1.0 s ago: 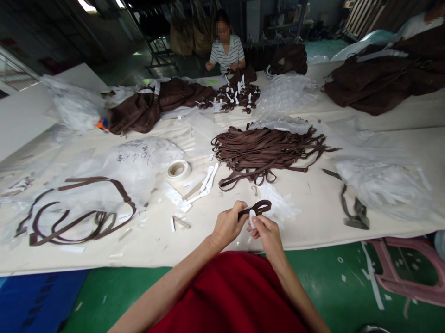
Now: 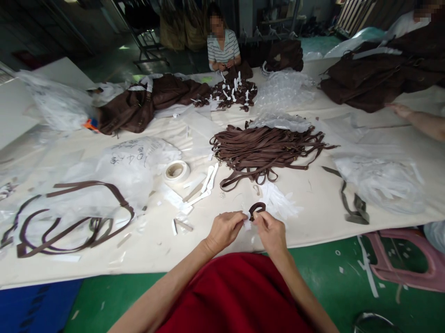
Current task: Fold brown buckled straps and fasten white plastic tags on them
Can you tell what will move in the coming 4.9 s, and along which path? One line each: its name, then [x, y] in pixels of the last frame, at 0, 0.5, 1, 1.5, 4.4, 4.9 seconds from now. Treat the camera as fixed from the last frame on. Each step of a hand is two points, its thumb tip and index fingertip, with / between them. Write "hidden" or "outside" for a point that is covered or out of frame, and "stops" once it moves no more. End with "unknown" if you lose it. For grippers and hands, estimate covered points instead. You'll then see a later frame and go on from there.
brown buckled strap: [255, 210] [242, 243] [236, 247] [230, 238] hidden hidden
white plastic tag: [248, 218] [235, 241] [225, 245] [219, 240] hidden hidden
brown buckled strap: hidden hidden hidden hidden [238, 119] [174, 153]
left hand: [242, 220]/[246, 220] [232, 243]/[233, 237] [222, 250]/[229, 243] [210, 237]/[221, 230] unknown
right hand: [254, 213]/[252, 221] [230, 211]/[231, 207] [225, 219]/[230, 222] [214, 220]/[227, 223] [207, 6]/[245, 3] [188, 91]/[194, 89]

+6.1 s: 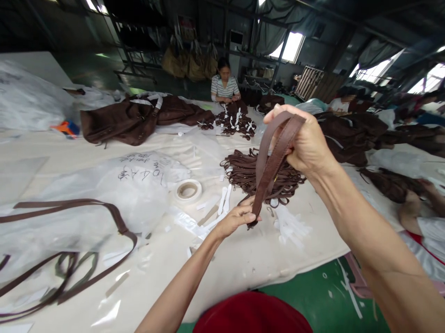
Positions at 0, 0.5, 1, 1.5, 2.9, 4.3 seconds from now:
brown buckled strap: [270, 166] [261, 237] [251, 247] [249, 244] [260, 249] [241, 249]
left hand: [256, 217]/[260, 221] [228, 239]/[232, 236] [231, 252]/[230, 240] [228, 247]/[229, 240] [228, 248]/[230, 247] [244, 263]/[235, 243]
right hand: [275, 103]/[268, 123] [297, 240]/[293, 240] [254, 255]/[256, 250] [259, 247]/[259, 250] [262, 238]/[255, 254] [248, 244]/[247, 247]

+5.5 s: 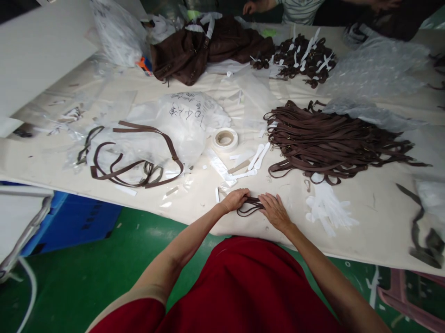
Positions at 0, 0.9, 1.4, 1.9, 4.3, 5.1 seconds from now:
brown buckled strap: [252, 204] [258, 202] [259, 200] [277, 200] [257, 195] [274, 195]
left hand: [245, 198]/[249, 201] [254, 207]/[255, 198] [254, 202]/[256, 203] [279, 203]/[276, 207] [253, 206]/[250, 205] [261, 201]/[262, 195]
right hand: [261, 208]/[257, 198] [260, 204]/[258, 202] [261, 203]/[262, 197] [317, 192]/[313, 194] unknown

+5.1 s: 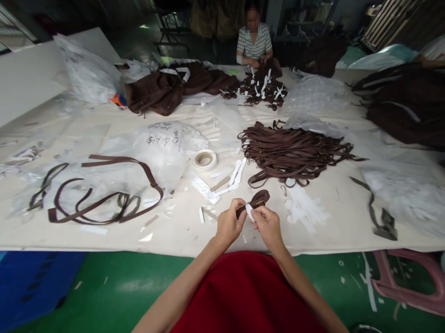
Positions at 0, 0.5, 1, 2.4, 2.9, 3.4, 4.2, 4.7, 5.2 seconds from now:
brown buckled strap: [254, 203] [262, 200] [266, 201] [281, 246] [269, 234] [268, 233] hidden hidden hidden
white plastic tag: [250, 212] [254, 210] [258, 212] [270, 243] [259, 234] [255, 234] hidden hidden hidden
left hand: [244, 211]/[244, 206] [249, 213]/[253, 208] [253, 215]/[257, 212] [268, 254]/[272, 243] [255, 231]/[258, 226] [255, 241]/[259, 235] [255, 224]/[256, 223] [256, 220]/[255, 222] [253, 205]/[252, 208]
right hand: [252, 211]/[252, 219] [256, 210]/[256, 217] [262, 212]/[260, 219] [263, 196]/[265, 201] [256, 225]/[259, 227] [252, 223]/[254, 225] [303, 156]/[302, 160] [292, 184]/[286, 177] [290, 177]/[286, 179]

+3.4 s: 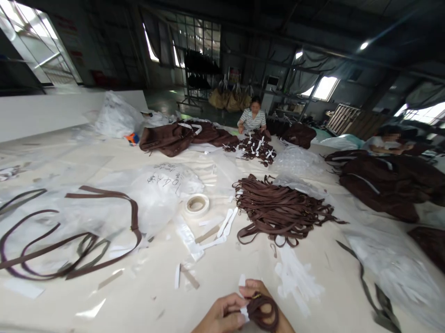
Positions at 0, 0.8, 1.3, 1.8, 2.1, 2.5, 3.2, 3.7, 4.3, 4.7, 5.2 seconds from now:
brown buckled strap: hidden hidden hidden [272, 227] [266, 229] [269, 237] [289, 213] [291, 187] [266, 215] [278, 199] [268, 194]
left hand: [245, 322]/[249, 313] [246, 294]/[246, 294] [247, 289]/[244, 292] [244, 267]/[242, 270] [261, 241]/[269, 231] [256, 248]/[263, 245] [270, 222]/[272, 217] [315, 171]/[308, 186] [288, 196]/[293, 208] [253, 230]/[255, 238] [240, 236]/[240, 245]
right hand: [242, 293]/[244, 296] [294, 215]/[293, 219] [285, 243]/[279, 234] [283, 234]/[279, 236] [270, 245]/[267, 248] [300, 240]/[291, 234] [305, 214]/[306, 214] [314, 186]/[314, 180] [283, 186]/[286, 182] [291, 154]/[289, 160] [266, 141]/[268, 153]

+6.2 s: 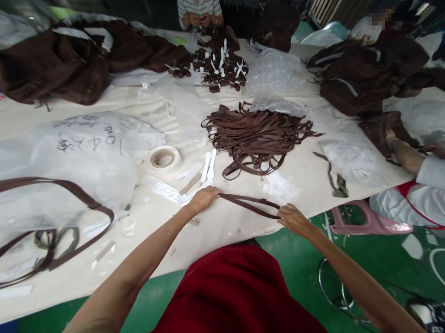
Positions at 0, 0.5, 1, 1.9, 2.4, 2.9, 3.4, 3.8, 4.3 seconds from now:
brown buckled strap: [250, 204] [242, 204] [246, 208] [231, 204] [232, 204] [232, 202] [241, 201] [259, 212] [255, 215]
left hand: [219, 196]/[221, 197] [218, 196]/[222, 196] [220, 194]/[223, 194] [226, 199]/[226, 200] [233, 213]/[231, 196] [222, 204]/[229, 197] [240, 207]/[239, 210] [260, 216]/[255, 223] [258, 221]/[250, 228]
right hand: [280, 219]/[279, 221] [251, 213]/[250, 201] [255, 210]/[247, 214] [242, 203]/[239, 204] [241, 202]/[239, 203] [237, 202]/[237, 200] [252, 192]/[248, 195] [260, 190]/[259, 204] [271, 184]/[269, 188]

